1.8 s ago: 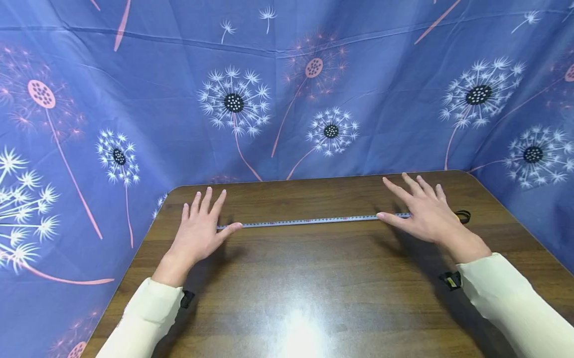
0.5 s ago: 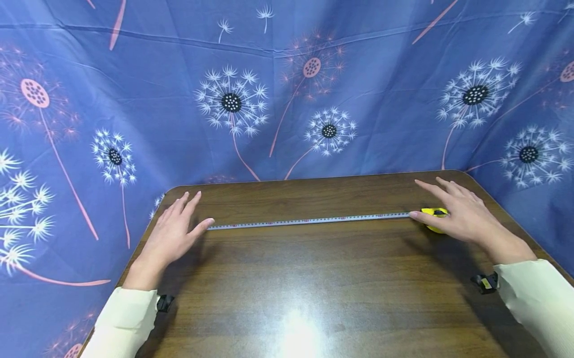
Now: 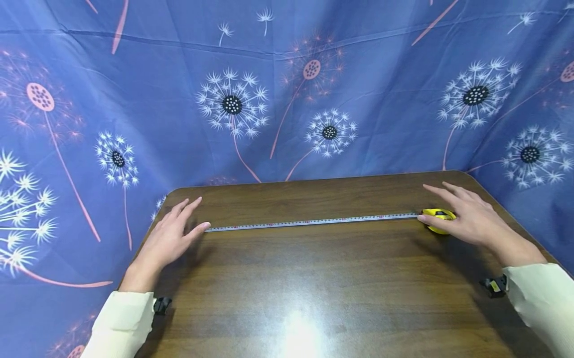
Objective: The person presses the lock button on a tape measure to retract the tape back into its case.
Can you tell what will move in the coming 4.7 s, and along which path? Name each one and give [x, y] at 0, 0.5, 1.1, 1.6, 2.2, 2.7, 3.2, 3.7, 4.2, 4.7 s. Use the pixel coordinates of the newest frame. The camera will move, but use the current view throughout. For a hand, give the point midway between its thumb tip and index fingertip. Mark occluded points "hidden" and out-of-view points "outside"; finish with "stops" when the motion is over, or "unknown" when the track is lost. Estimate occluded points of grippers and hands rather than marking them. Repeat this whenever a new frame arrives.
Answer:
left hand: [207, 211] [205, 217] [205, 222] [207, 226] [206, 227] [205, 227] [207, 228] [206, 229] [205, 227] [202, 225]
right hand: [431, 200] [435, 204] [435, 210] [436, 213] [436, 217] [437, 219] [439, 219] [438, 219] [438, 219] [443, 216]

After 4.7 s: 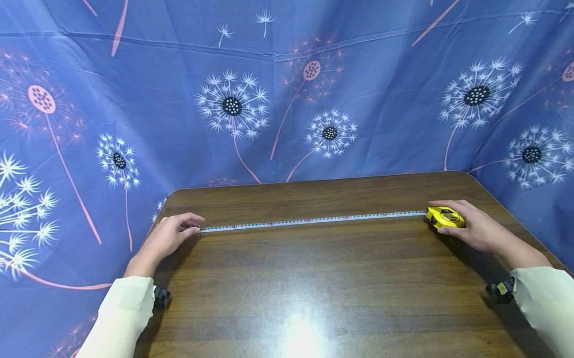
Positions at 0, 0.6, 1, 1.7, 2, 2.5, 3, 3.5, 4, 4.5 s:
yellow tape measure: [446, 218] [454, 212] [457, 210] [459, 207] stops
left hand: [203, 226] [202, 219] [201, 216] [198, 214] stops
right hand: [444, 217] [452, 212] [456, 210] [458, 208] [458, 208] [460, 208] [461, 209] [460, 209] [462, 214] [462, 215]

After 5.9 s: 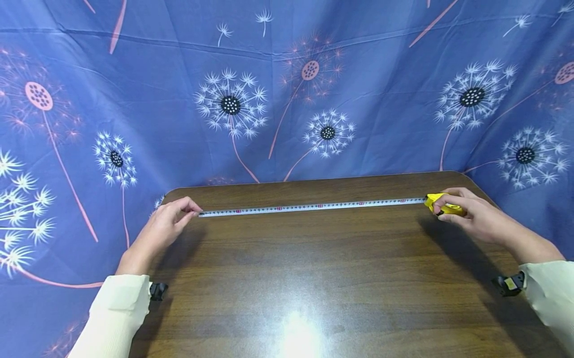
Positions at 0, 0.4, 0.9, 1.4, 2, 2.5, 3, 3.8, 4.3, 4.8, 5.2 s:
yellow tape measure: [446, 205] [444, 206] [442, 206] [439, 206] [436, 206] [435, 207] [432, 207] [428, 207] [425, 208] [422, 208] [418, 208]
right hand: [449, 218] [447, 218] [445, 219] [442, 219] [439, 217] [435, 211] [432, 208] [428, 208] [424, 208] [420, 209] [416, 209]

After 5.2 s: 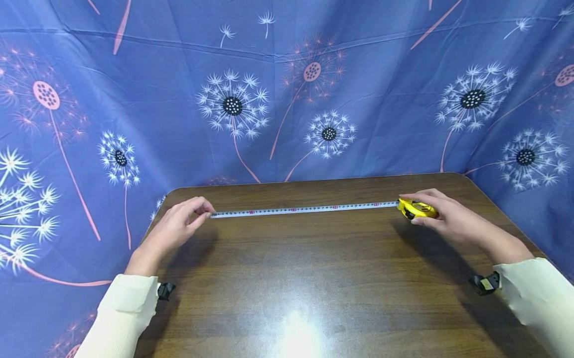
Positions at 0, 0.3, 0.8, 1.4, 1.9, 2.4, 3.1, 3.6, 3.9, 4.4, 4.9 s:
yellow tape measure: [418, 209] [414, 210] [411, 210] [406, 210] [403, 212] [401, 212] [399, 212] [398, 214] [396, 214] [393, 216] [391, 217]
left hand: [213, 215] [215, 215] [217, 216] [220, 218] [223, 218] [226, 218] [231, 218] [233, 216] [234, 217] stops
right hand: [416, 210] [412, 210] [409, 211] [404, 212] [402, 212] [400, 212] [398, 212] [395, 214] [394, 214] [392, 215] [388, 218]

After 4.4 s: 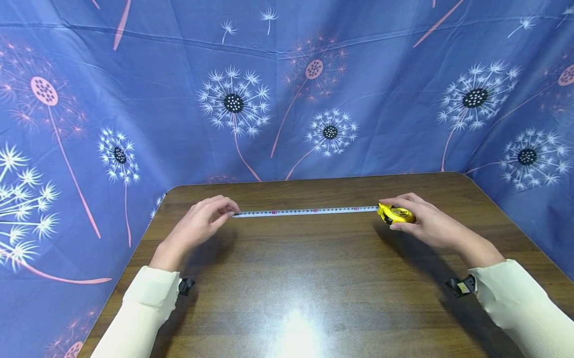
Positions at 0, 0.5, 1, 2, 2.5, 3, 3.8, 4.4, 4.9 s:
yellow tape measure: [396, 215] [393, 216] [391, 216] [384, 214] [382, 215] [380, 215] [376, 217] [372, 217] [370, 217]
left hand: [238, 215] [239, 215] [238, 215] [243, 215] [245, 215] [248, 215] [253, 214] [257, 214] [258, 215]
right hand: [394, 215] [390, 217] [389, 218] [382, 217] [379, 218] [377, 218] [372, 219] [369, 220] [367, 220]

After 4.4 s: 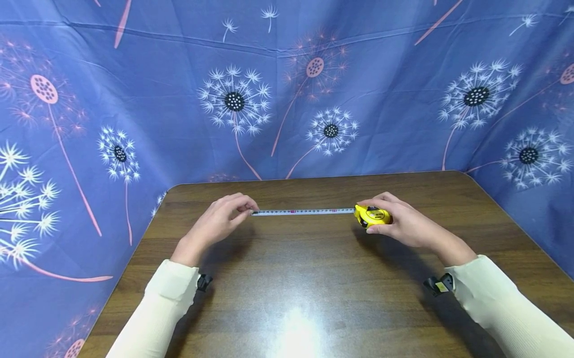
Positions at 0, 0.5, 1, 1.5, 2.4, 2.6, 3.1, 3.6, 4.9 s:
yellow tape measure: [373, 216] [371, 216] [369, 215] [367, 215] [364, 219] [364, 219] [361, 218] [361, 219] [352, 218]
left hand: [258, 213] [259, 213] [259, 214] [261, 214] [268, 218] [269, 218] [272, 216] [276, 214] [282, 214]
right hand: [369, 219] [368, 218] [366, 218] [364, 218] [361, 220] [360, 220] [358, 220] [357, 220] [349, 220]

